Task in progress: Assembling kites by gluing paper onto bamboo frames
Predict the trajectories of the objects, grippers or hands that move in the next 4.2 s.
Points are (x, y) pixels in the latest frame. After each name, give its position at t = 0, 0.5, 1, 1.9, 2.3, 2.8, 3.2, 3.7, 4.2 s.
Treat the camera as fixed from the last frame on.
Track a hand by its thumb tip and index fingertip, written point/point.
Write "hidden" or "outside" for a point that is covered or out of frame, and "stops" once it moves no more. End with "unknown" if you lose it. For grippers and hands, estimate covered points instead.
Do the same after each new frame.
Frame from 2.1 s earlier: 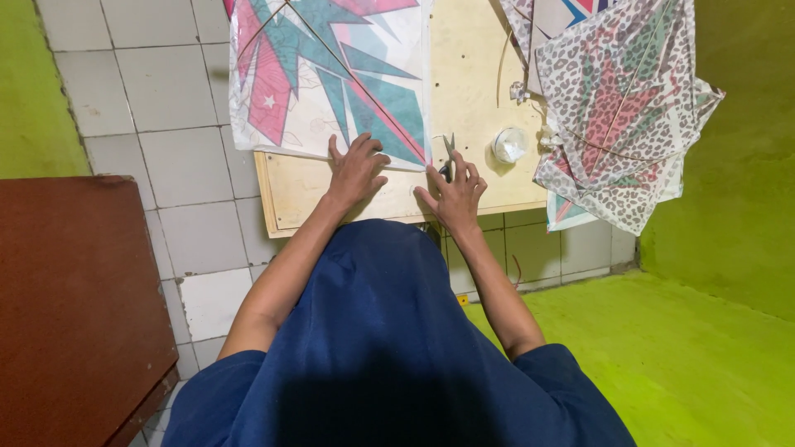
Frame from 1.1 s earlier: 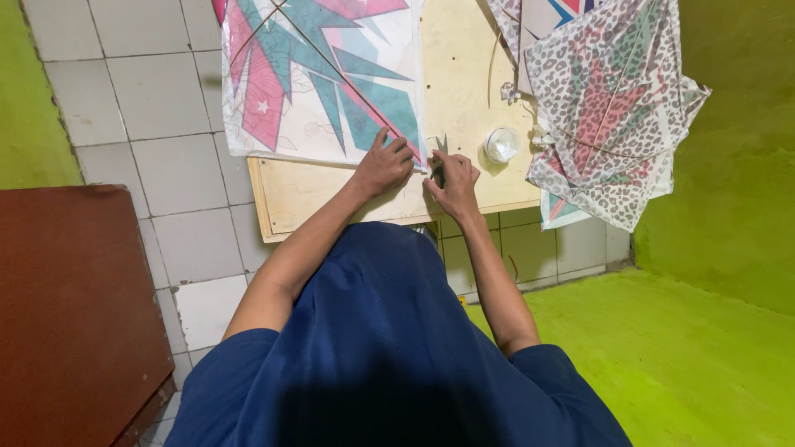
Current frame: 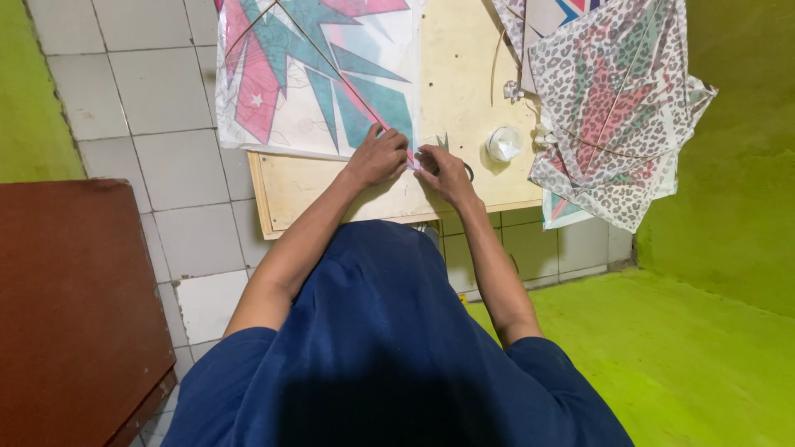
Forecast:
left hand: (406, 164)/(400, 161) (404, 174)/(401, 168) (403, 172)/(403, 170) (404, 174)/(402, 172) (407, 170)/(401, 167) (407, 165)/(400, 162) (405, 164)/(400, 159) (406, 162)/(401, 156) (374, 148)/(378, 142)
right hand: (416, 174)/(418, 149) (419, 180)/(417, 158) (420, 177)/(421, 162) (416, 176)/(424, 172) (418, 178)/(420, 171) (416, 171)/(418, 170) (420, 171)/(429, 154) (419, 172)/(425, 151) (424, 163)/(430, 148)

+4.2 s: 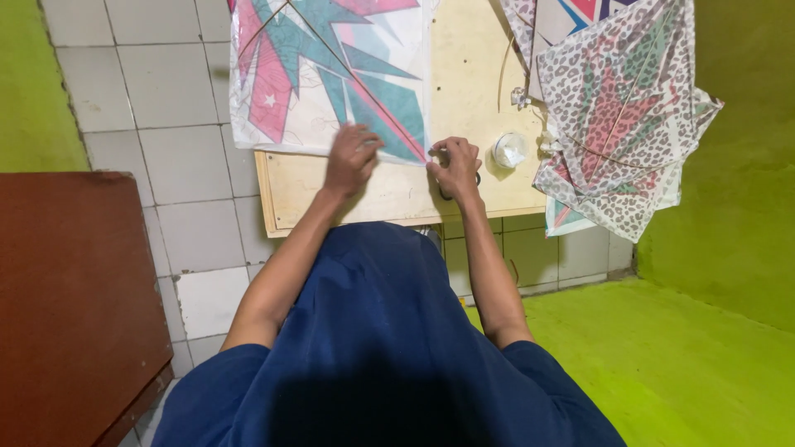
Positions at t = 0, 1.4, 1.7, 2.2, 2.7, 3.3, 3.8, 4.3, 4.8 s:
left hand: (379, 151)/(383, 145) (337, 191)/(314, 155) (308, 177)/(290, 148) (272, 156)/(256, 145) (269, 149)/(259, 146) (265, 149)/(259, 149) (265, 147)/(260, 146) (258, 147)/(258, 148) (272, 152)/(259, 149)
right hand: (428, 167)/(435, 153) (366, 177)/(379, 145) (364, 177)/(378, 144) (353, 182)/(365, 145) (278, 196)/(271, 156) (313, 189)/(318, 151) (377, 175)/(395, 144) (373, 167)/(396, 135) (279, 188)/(274, 150)

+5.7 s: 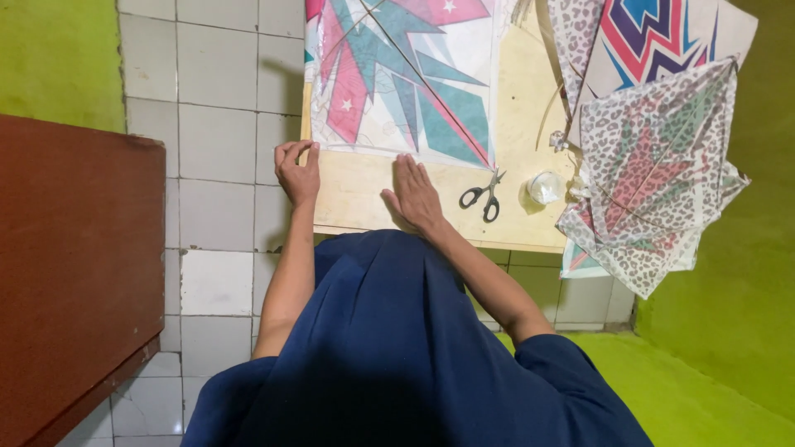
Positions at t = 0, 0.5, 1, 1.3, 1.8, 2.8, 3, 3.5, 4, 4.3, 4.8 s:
left hand: (317, 145)/(312, 143) (318, 144)/(313, 142) (285, 105)/(282, 102) (382, 132)/(383, 130) (451, 209)/(456, 180) (439, 205)/(445, 187) (435, 203)/(443, 187) (433, 200)/(440, 193) (433, 201)/(436, 195) (432, 200)/(435, 196) (432, 201)/(442, 190)
right hand: (381, 192)/(396, 161) (440, 183)/(465, 162) (467, 190)/(477, 172) (455, 189)/(462, 176) (457, 188)/(463, 180) (452, 193)/(458, 183) (450, 198)/(454, 187) (449, 196)/(454, 184) (444, 202)/(452, 181) (449, 202)/(451, 181) (448, 201)/(457, 187)

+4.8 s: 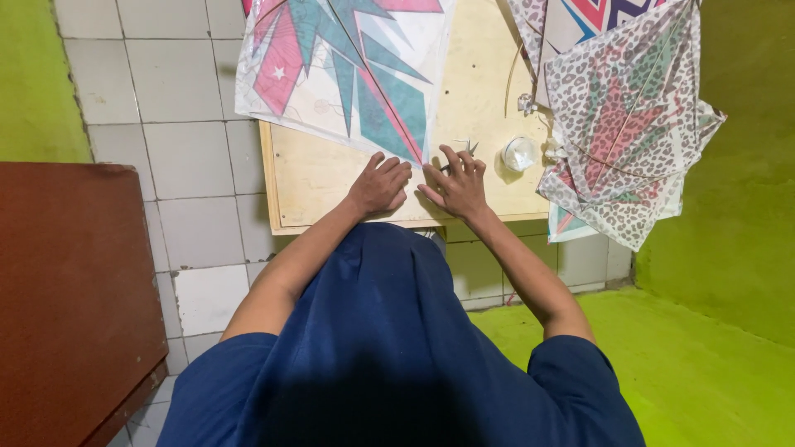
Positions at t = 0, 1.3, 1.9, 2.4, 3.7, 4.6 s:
pink and teal star kite: (344, 52) (349, 53) (346, 53) (337, 44) (445, 18) (383, 42)
left hand: (403, 186)/(412, 174) (404, 185)/(412, 170) (256, 114)/(225, 106) (236, 111)/(228, 106) (288, 131)/(271, 128) (290, 148)/(266, 145)
right hand: (419, 184)/(425, 168) (427, 167)/(431, 150) (416, 156)/(423, 150) (392, 164)/(407, 141) (439, 145)/(449, 140) (405, 151)/(415, 142)

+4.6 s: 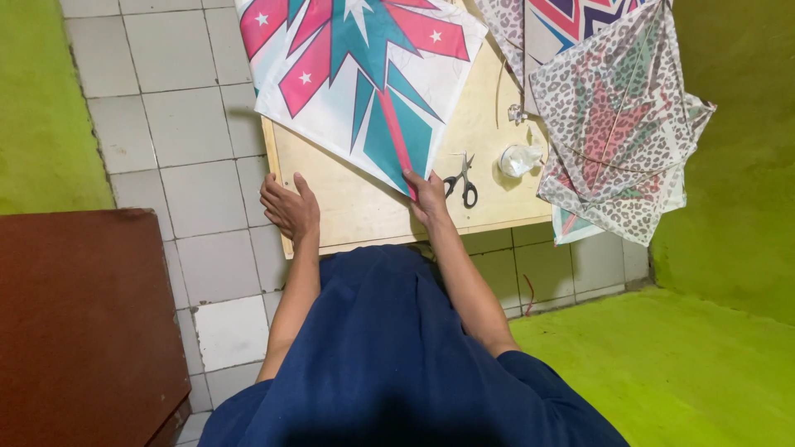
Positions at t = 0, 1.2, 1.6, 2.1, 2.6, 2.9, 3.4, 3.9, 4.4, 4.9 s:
pink and teal star kite: (373, 72) (539, 49) (690, 49) (633, 61) (627, 60) (656, 47) (656, 47) (656, 47) (656, 47) (669, 30)
bare bamboo kite frame: (499, 87) (499, 87) (499, 87) (499, 87) (499, 87) (499, 87) (499, 87) (499, 87) (490, 70) (536, 28)
stack of leopard-print and patterned kites: (611, 114) (611, 114) (611, 114) (611, 114) (611, 114) (611, 114) (611, 114) (611, 114) (611, 114) (612, 53)
leopard-print paper scrap: (515, 114) (515, 114) (515, 114) (515, 114) (515, 114) (515, 114) (515, 114) (515, 114) (515, 114) (528, 93)
left hand: (296, 177)/(274, 176) (306, 180)/(287, 176) (307, 185)/(309, 192) (323, 195)/(325, 201) (322, 201)/(322, 205) (319, 205)/(324, 212) (323, 203)/(324, 206) (437, 134)/(431, 126) (492, 88)/(474, 89) (538, 51)/(538, 54)
right hand: (404, 169)/(413, 161) (520, 185)/(537, 174) (633, 169)/(649, 165) (612, 151)/(624, 151) (618, 156)/(637, 150) (561, 121)/(566, 117) (502, 106)/(509, 105) (498, 106)/(496, 101) (630, 179)/(634, 177) (585, 166)/(616, 132)

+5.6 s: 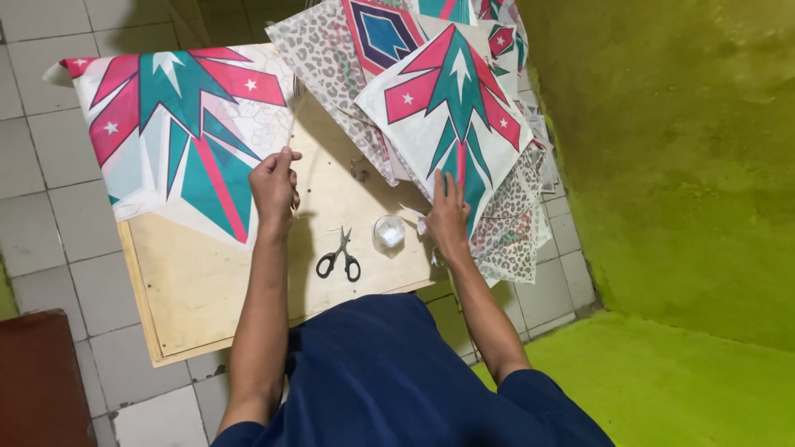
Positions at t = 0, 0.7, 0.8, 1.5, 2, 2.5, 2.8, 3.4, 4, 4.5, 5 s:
pink and teal star kite: (447, 120) (447, 121) (449, 118) (438, 119) (456, 107) (458, 103) (458, 103) (449, 112) (441, 120) (432, 124) (432, 124)
bare bamboo kite frame: (301, 114) (297, 128) (295, 126) (284, 133) (277, 142) (255, 148) (209, 164) (14, 267) (71, 333) (108, 200) (131, 221)
stack of leopard-print and patterned kites: (422, 130) (413, 135) (413, 134) (409, 143) (424, 129) (431, 131) (429, 131) (422, 136) (414, 147) stops
leopard-print paper scrap: (360, 169) (351, 176) (350, 177) (340, 184) (355, 176) (353, 184) (333, 196) (211, 176) (371, 277) (380, 247) (434, 225)
left hand: (285, 150)/(298, 158) (246, 182)/(261, 187) (242, 188)/(256, 192) (253, 195)/(264, 197) (230, 217)/(242, 215) (189, 244)/(202, 235) (138, 279)/(149, 268) outside outside (60, 352)/(70, 340) (106, 334)/(125, 323)
right hand: (440, 212)/(438, 171) (449, 219)/(442, 173) (450, 215)/(446, 169) (404, 196)/(404, 161) (447, 176)/(435, 143) (449, 165)/(442, 141) (455, 172)/(442, 141) (431, 181)/(424, 147) (411, 196)/(412, 155) (388, 228)/(350, 236) (437, 193)/(441, 215)

